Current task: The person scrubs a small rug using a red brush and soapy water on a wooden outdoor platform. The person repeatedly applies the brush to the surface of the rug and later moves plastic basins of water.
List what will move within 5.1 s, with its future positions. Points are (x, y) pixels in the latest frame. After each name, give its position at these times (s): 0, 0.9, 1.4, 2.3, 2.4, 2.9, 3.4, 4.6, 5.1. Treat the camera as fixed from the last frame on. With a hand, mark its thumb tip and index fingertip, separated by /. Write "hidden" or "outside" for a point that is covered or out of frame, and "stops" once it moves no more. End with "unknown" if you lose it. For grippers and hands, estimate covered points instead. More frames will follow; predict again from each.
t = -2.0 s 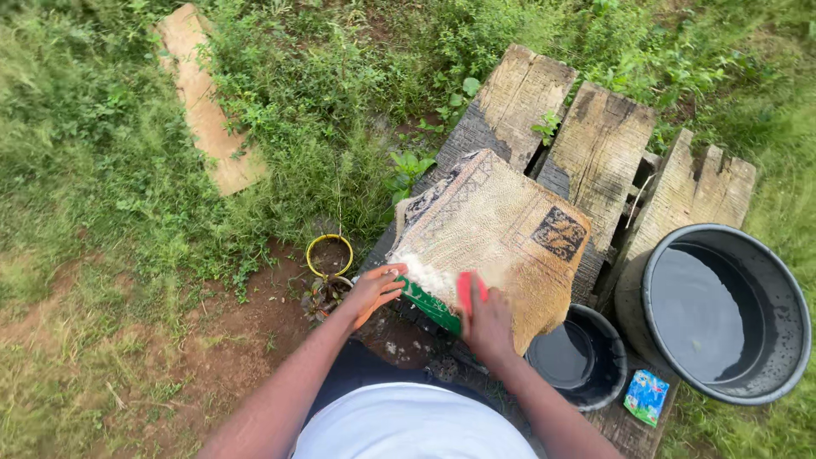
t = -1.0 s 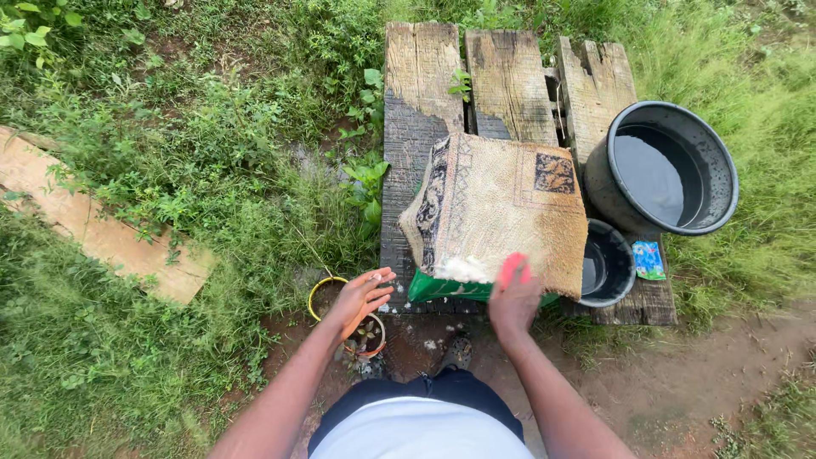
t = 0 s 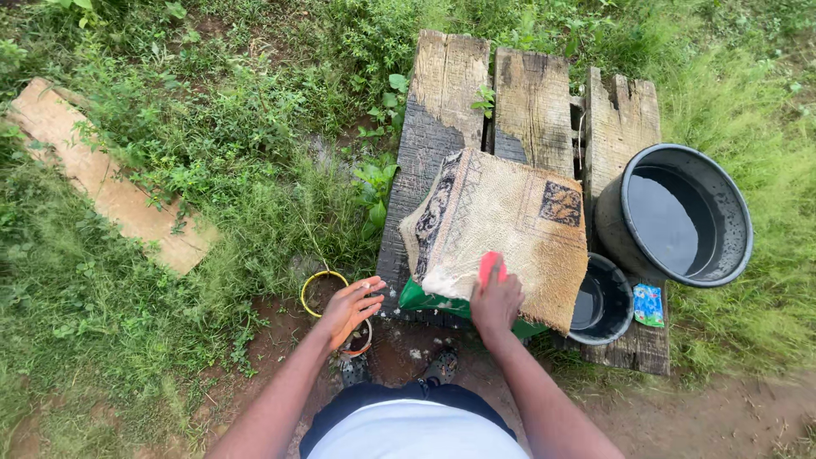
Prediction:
red scrub brush: (491, 270) (451, 261) (472, 237) (499, 280) (470, 287) (509, 303) (479, 289) (489, 267) (485, 249)
left hand: (366, 284)/(379, 277) (370, 287)/(380, 276) (369, 287)/(380, 276) (372, 288)/(384, 280) (373, 284)/(386, 277) (371, 286)/(384, 282) (365, 282)/(378, 278) (373, 276)/(386, 271) (388, 276)/(398, 269)
right hand: (470, 283)/(491, 253) (455, 275)/(460, 239) (469, 254)/(478, 221) (485, 292)/(510, 265) (468, 305)/(488, 274) (488, 304)/(528, 295) (468, 301)/(500, 281) (486, 280)/(508, 248) (487, 268)/(493, 233)

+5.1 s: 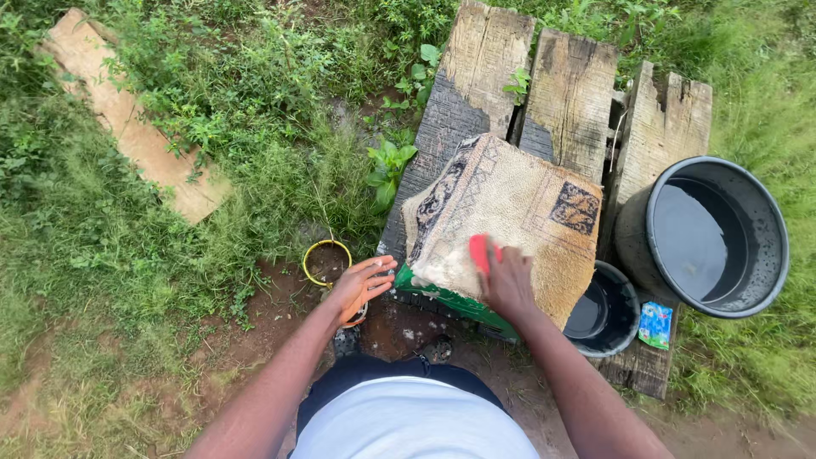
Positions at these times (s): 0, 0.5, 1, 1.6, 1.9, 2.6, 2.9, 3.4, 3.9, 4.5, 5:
red scrub brush: (482, 252) (507, 228) (457, 241) (468, 225) (503, 231) (497, 270) (494, 278) (417, 274) (429, 270) (478, 222) (448, 209)
left hand: (377, 264)/(390, 259) (371, 271)/(382, 263) (361, 278)/(372, 268) (346, 286)/(356, 275) (336, 284)/(348, 273) (333, 278)/(347, 269) (323, 274)/(339, 265) (320, 266)/(338, 260) (296, 272)/(314, 264) (312, 275)/(329, 265) (314, 287)/(329, 274)
right hand: (480, 273)/(493, 238) (491, 242)/(512, 213) (464, 255)/(465, 220) (462, 244)/(477, 209) (483, 241)/(513, 215) (479, 277)/(514, 256) (470, 284)/(506, 267) (423, 289)/(441, 257) (422, 283)/(447, 251) (462, 237)/(488, 206) (443, 226)/(455, 189)

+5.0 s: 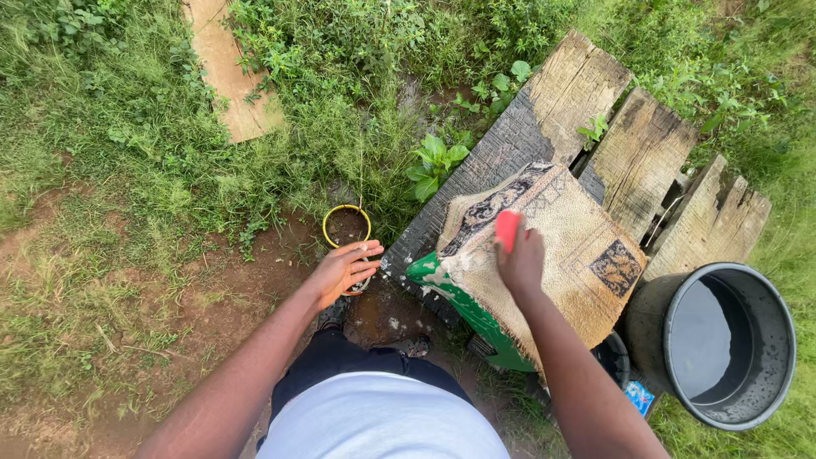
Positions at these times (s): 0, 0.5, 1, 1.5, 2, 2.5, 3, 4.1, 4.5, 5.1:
red scrub brush: (507, 229) (464, 245) (486, 221) (454, 260) (480, 255) (461, 291) (526, 317) (550, 303) (557, 292) (558, 260)
left hand: (361, 251)/(375, 245) (364, 256)/(376, 248) (367, 254)/(379, 246) (366, 246)/(379, 239) (359, 243)/(372, 238) (366, 242)/(381, 238) (372, 243)/(388, 244) (422, 272)/(432, 268) (455, 309)/(464, 283) (464, 304)/(473, 283)
right hand: (496, 243)/(522, 214) (471, 255)/(475, 220) (473, 236)/(489, 208) (457, 267)/(467, 232) (465, 270)/(492, 244) (453, 303)/(480, 275) (506, 316)/(545, 311) (522, 304)/(557, 295) (533, 296)/(565, 282) (550, 272)/(573, 249)

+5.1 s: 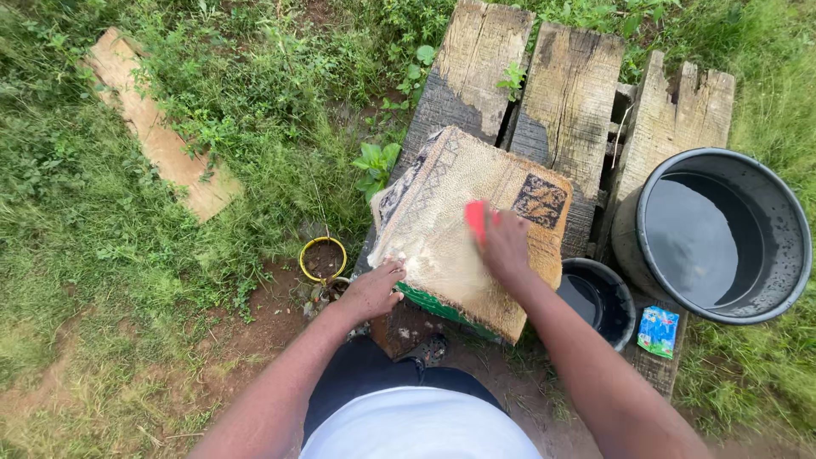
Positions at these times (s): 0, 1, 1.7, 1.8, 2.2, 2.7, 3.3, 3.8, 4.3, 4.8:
red scrub brush: (478, 219) (436, 243) (440, 298) (477, 303) (472, 283) (423, 262) (453, 223) (416, 230) (445, 182) (404, 218)
small beige patterned rug: (471, 227) (449, 216) (446, 222) (448, 222) (450, 225) (454, 220) (459, 223) stops
left hand: (397, 296)/(402, 273) (380, 279)/(393, 255) (365, 279)/(387, 254) (363, 278)/(387, 253) (361, 277)/(388, 254) (367, 295)/(386, 254) (371, 298)/(384, 258) (379, 303)/(383, 258) (379, 302)/(386, 263) (376, 304)/(388, 266)
right hand: (474, 234)/(489, 203) (436, 255)/(454, 225) (435, 309)/(467, 289) (450, 307)/(486, 296) (451, 287)/(488, 274) (426, 273)/(444, 242) (440, 241)/(455, 206) (423, 239)/(424, 205) (431, 202)/(447, 172) (413, 226)/(407, 188)

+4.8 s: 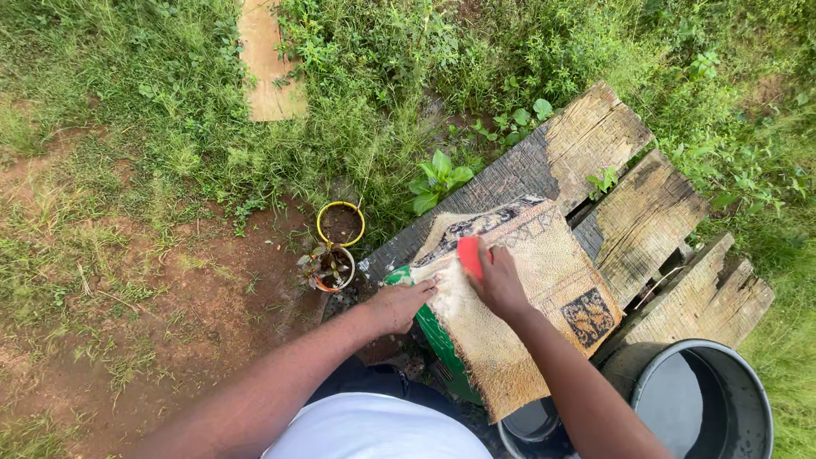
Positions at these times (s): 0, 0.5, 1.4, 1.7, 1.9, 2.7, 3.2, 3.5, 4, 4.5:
red scrub brush: (471, 256) (526, 236) (456, 257) (479, 263) (504, 271) (512, 316) (472, 328) (486, 345) (455, 316) (508, 321)
left hand: (404, 316)/(434, 289) (403, 314)/(433, 290) (401, 321)/(433, 291) (402, 322)/(427, 298) (394, 324)/(414, 309) (401, 323)/(415, 310) (408, 317)/(421, 308) (402, 306)/(413, 306) (400, 306)/(408, 313) (394, 305)/(400, 313)
right hand: (473, 268)/(490, 233) (509, 247)/(535, 223) (456, 272)/(472, 238) (466, 276)/(491, 250) (490, 282)/(518, 260) (487, 316)/(526, 308) (461, 334)/(500, 327) (463, 339)/(501, 345) (441, 324)/(481, 317) (482, 320)/(515, 320)

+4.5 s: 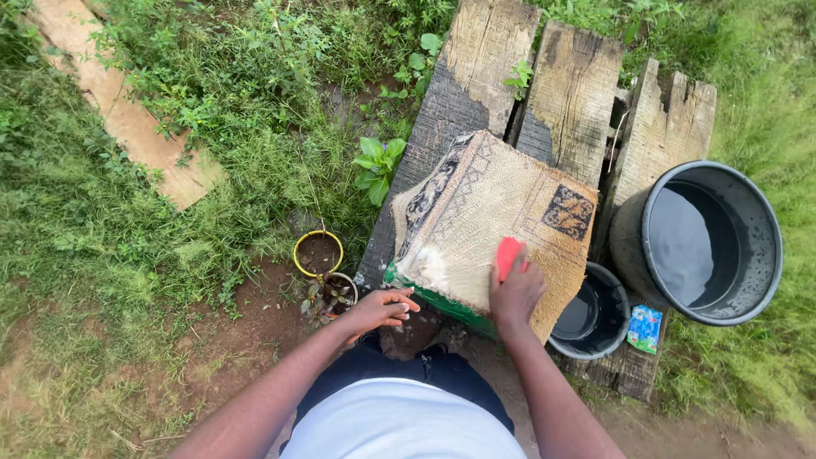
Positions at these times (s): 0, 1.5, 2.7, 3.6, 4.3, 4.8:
red scrub brush: (509, 258) (475, 204) (424, 242) (421, 242) (437, 283) (503, 271)
right hand: (487, 270)/(514, 253) (461, 225)/(474, 191) (424, 247)/(425, 211) (421, 258)/(416, 219) (440, 294)/(447, 259) (485, 282)/(509, 258)

